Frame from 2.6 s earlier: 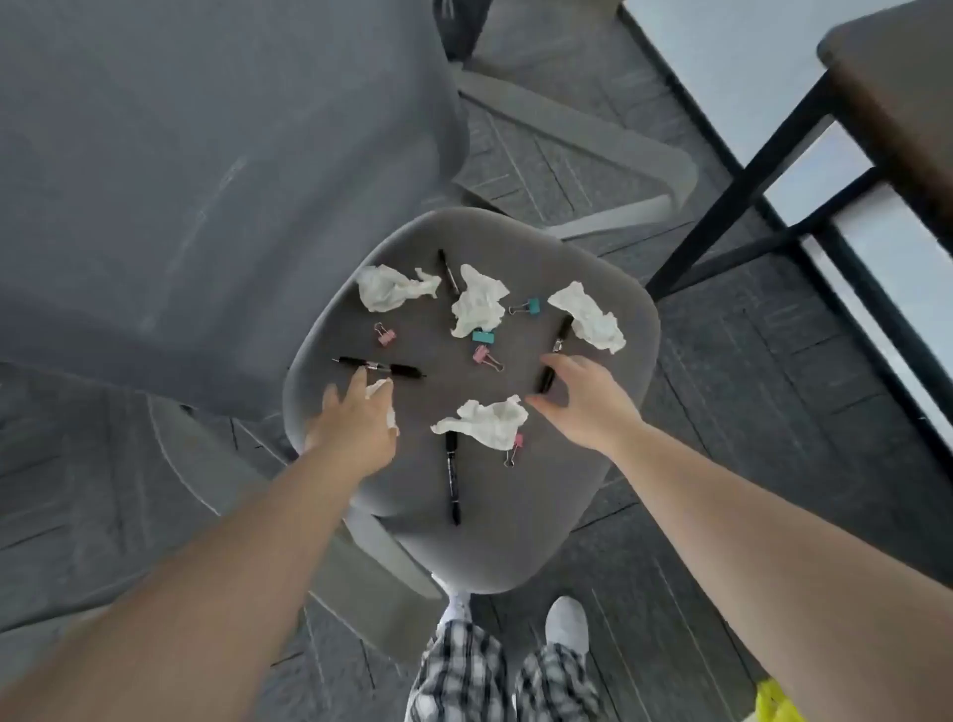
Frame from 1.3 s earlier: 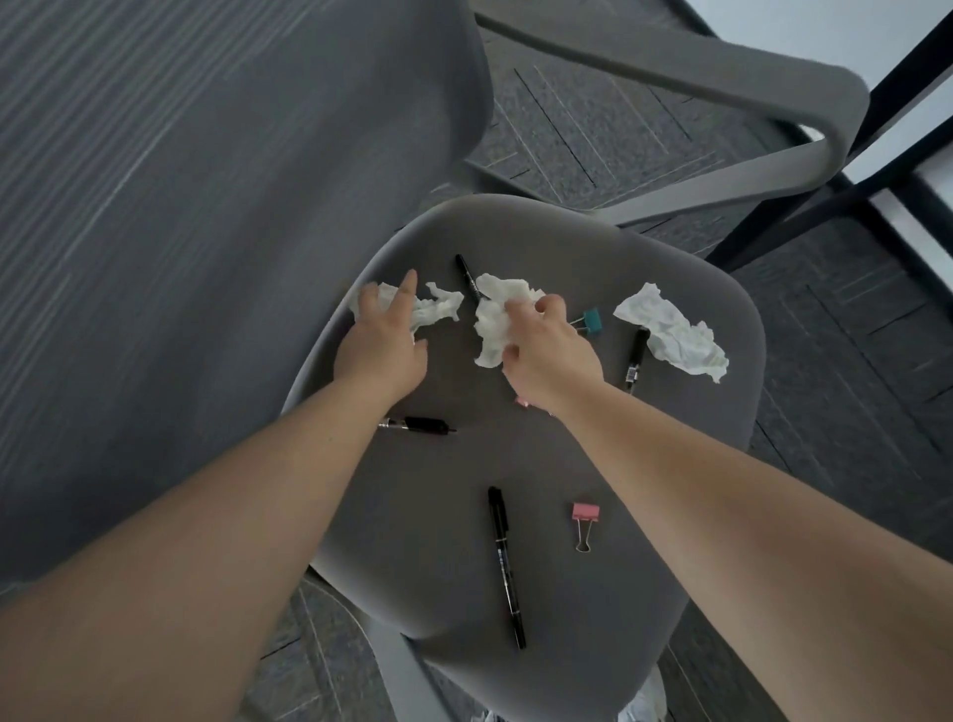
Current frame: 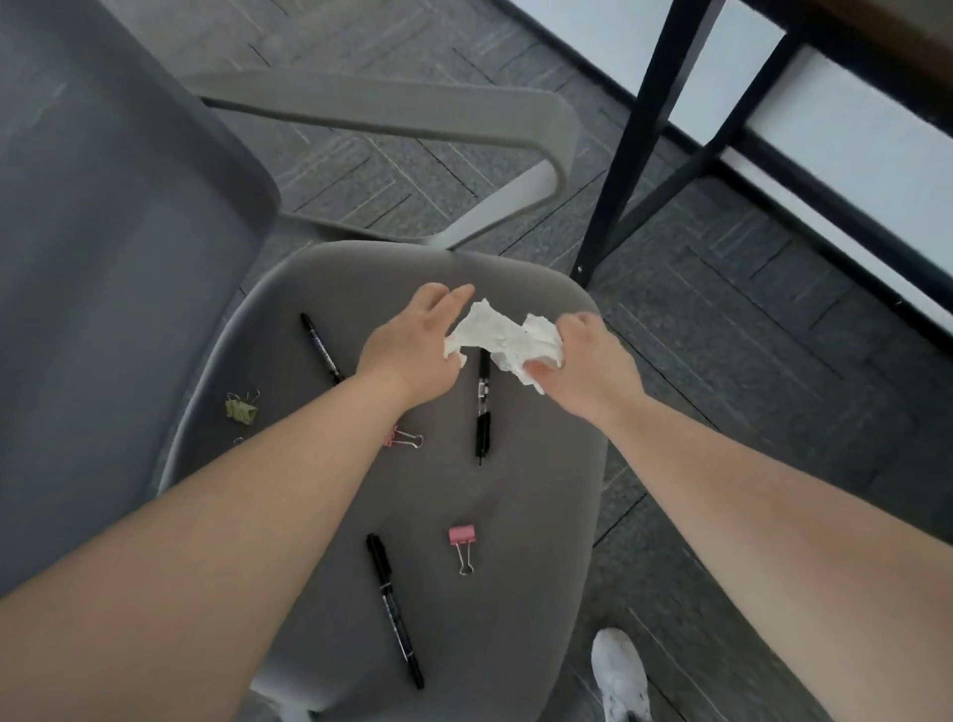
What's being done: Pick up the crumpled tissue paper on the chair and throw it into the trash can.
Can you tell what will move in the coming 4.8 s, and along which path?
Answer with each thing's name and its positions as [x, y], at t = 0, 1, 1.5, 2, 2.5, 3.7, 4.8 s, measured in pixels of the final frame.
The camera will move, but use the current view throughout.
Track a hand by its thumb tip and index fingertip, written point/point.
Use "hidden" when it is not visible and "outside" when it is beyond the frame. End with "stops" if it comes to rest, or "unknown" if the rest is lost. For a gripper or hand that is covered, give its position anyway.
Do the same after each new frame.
crumpled white tissue: [491, 333] [759, 395] outside outside outside outside hidden
crumpled white tissue: [543, 338] [931, 409] outside outside outside outside hidden
left hand: [455, 348]/[468, 283] [734, 354]/[730, 345] outside outside outside outside outside
right hand: [534, 357]/[559, 348] [829, 408]/[829, 394] outside outside outside outside outside

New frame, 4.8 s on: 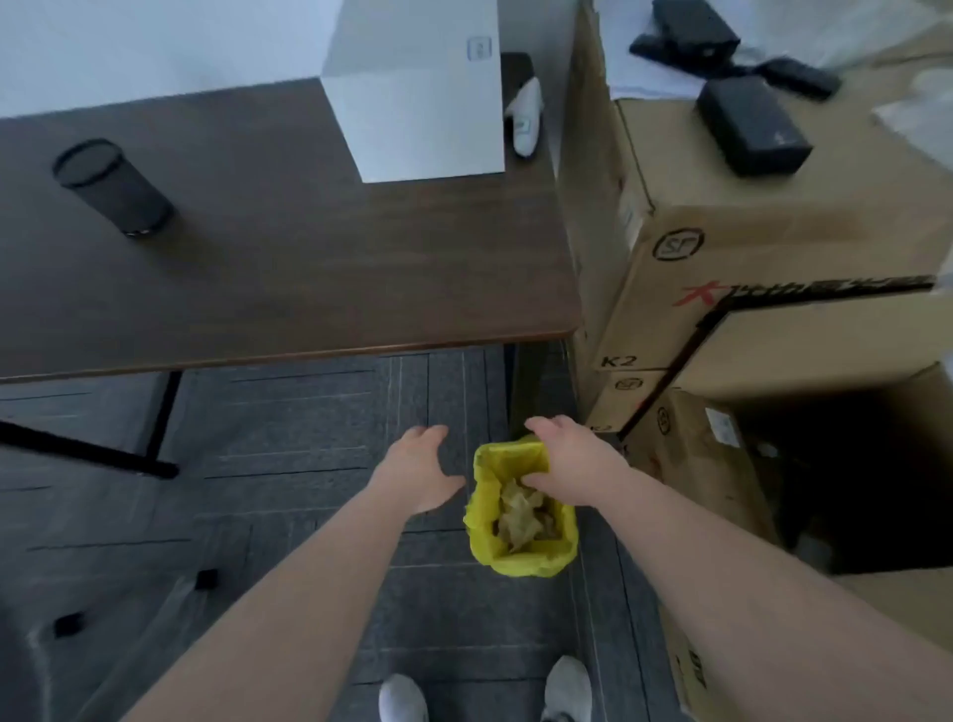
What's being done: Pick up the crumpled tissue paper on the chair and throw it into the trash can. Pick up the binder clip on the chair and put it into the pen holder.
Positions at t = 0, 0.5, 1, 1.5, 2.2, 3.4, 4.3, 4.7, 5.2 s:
left hand: [468, 477]/[443, 422] [143, 648]/[111, 546] outside outside outside outside outside outside outside
right hand: [520, 479]/[524, 421] [238, 631]/[247, 509] outside outside outside outside outside outside outside

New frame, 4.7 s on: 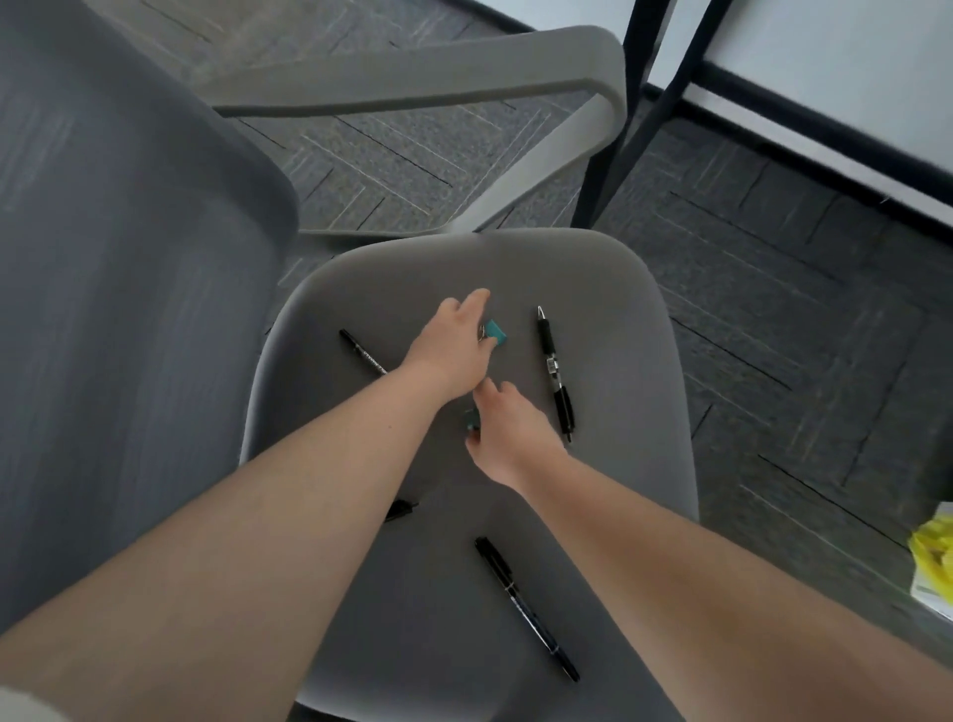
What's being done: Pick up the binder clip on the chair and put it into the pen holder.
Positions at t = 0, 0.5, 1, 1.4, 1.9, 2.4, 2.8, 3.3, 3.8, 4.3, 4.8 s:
teal binder clip: [474, 427] [531, 395] [758, 273] outside hidden outside outside outside outside hidden hidden
teal binder clip: [493, 332] [530, 306] [586, 267] outside outside outside hidden hidden hidden hidden hidden
left hand: [490, 335]/[486, 290] [484, 363]/[491, 345] [589, 263]/[570, 259] outside outside outside outside outside outside outside outside
right hand: [469, 431]/[473, 397] [532, 401]/[541, 388] [767, 281]/[789, 257] outside unknown

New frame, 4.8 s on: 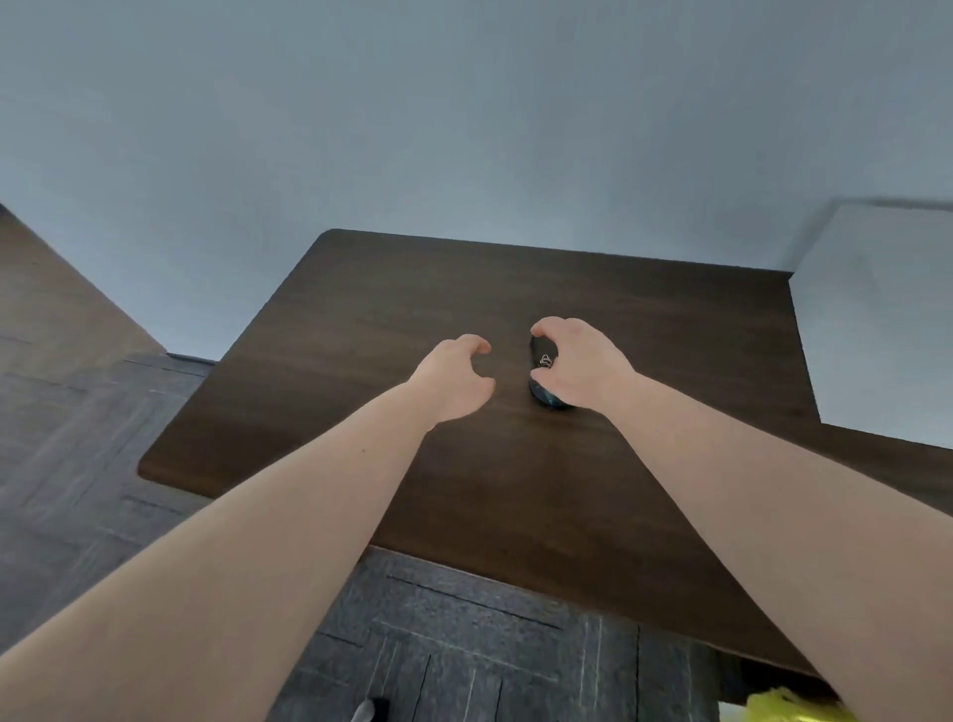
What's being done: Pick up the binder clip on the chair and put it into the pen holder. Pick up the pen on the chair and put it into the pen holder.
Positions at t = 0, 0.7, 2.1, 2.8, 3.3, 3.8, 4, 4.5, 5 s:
black click pen: outside outside outside outside outside outside outside [350, 644] [599, 392]
black click pen: hidden hidden outside outside outside outside outside outside [482, 437]
black marker pen: hidden outside outside outside outside outside outside [260, 704] [487, 430]
black marker pen: outside outside outside outside outside outside outside [357, 686] [599, 424]
left hand: [488, 375]/[486, 339] outside outside outside outside outside outside outside [483, 469]/[491, 459]
right hand: [538, 367]/[534, 328] outside/[190, 684] outside outside outside outside outside [362, 703]/[368, 721] [606, 443]/[607, 441]

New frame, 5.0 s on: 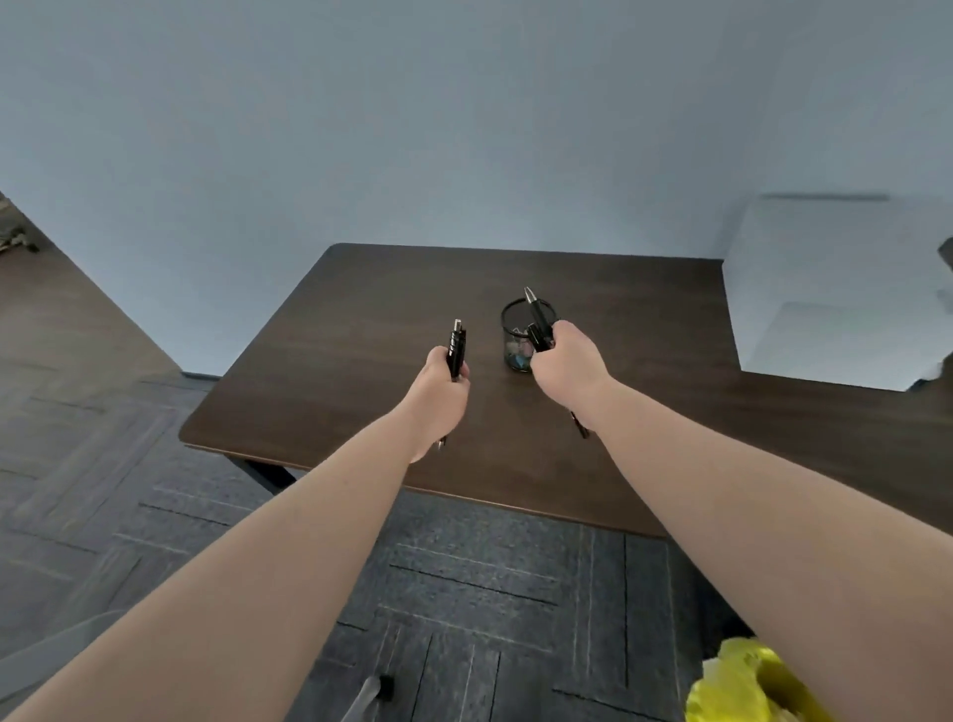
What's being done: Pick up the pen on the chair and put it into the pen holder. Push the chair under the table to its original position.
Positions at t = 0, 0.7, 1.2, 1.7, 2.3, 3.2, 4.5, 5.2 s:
black click pen: [539, 319] [563, 236] [554, 257] [552, 270] [521, 290] hidden hidden hidden
black click pen: [456, 351] [504, 251] [513, 264] [525, 284] [536, 293] hidden hidden hidden
black marker pen: [460, 351] [508, 252] [518, 264] [527, 281] [506, 302] hidden hidden hidden
black marker pen: [539, 341] [550, 257] [541, 273] [541, 283] [534, 298] hidden hidden hidden
gray office chair: [52, 662] [52, 662] [52, 662] [52, 662] [52, 662] [52, 662] [52, 662] outside
left hand: [458, 379]/[463, 370] [515, 265]/[514, 260] [527, 274]/[524, 273] [532, 291]/[533, 272] [509, 300]/[497, 268] [263, 663]/[228, 569] unknown
right hand: [545, 354]/[546, 353] [546, 257]/[542, 249] [537, 278]/[536, 270] [534, 284]/[539, 279] [538, 290]/[552, 268] [346, 645]/[367, 528] unknown

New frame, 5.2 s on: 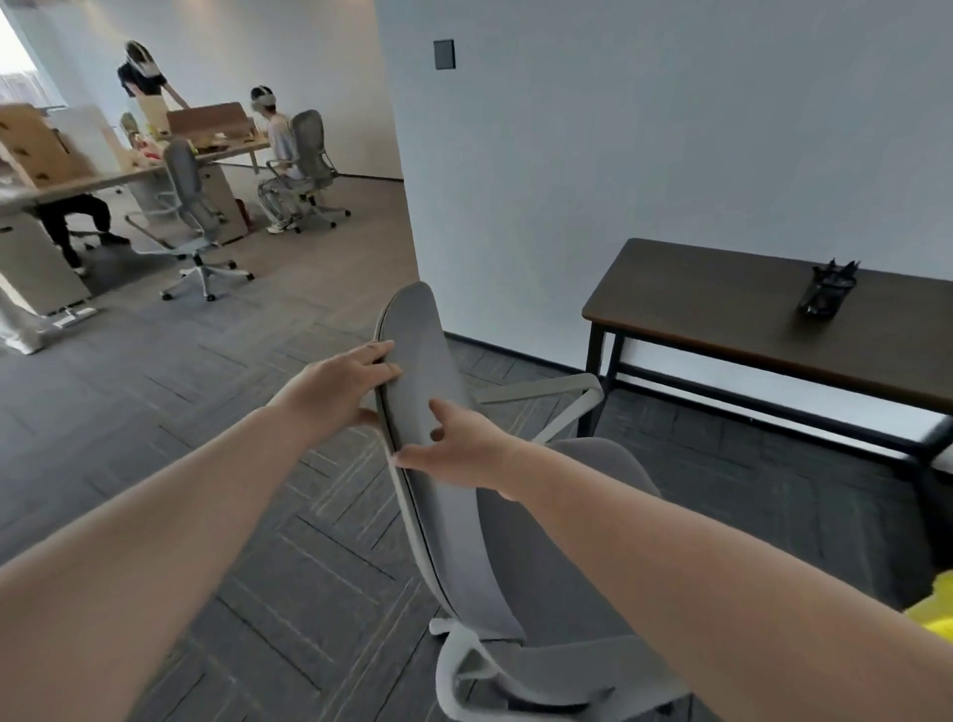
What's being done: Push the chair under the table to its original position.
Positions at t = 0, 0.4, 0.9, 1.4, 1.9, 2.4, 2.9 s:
gray office chair: [499, 536] [515, 543] [583, 518] [631, 511] [721, 521] [782, 516] [802, 510]
left hand: [384, 420]/[397, 365] [432, 430]/[439, 375] [608, 430]/[586, 379] [744, 427]/[689, 379] [911, 423]/[838, 383] outside outside
right hand: [390, 450]/[423, 405] [428, 466]/[442, 458] [634, 465]/[635, 453] [861, 471]/[865, 454] outside outside outside

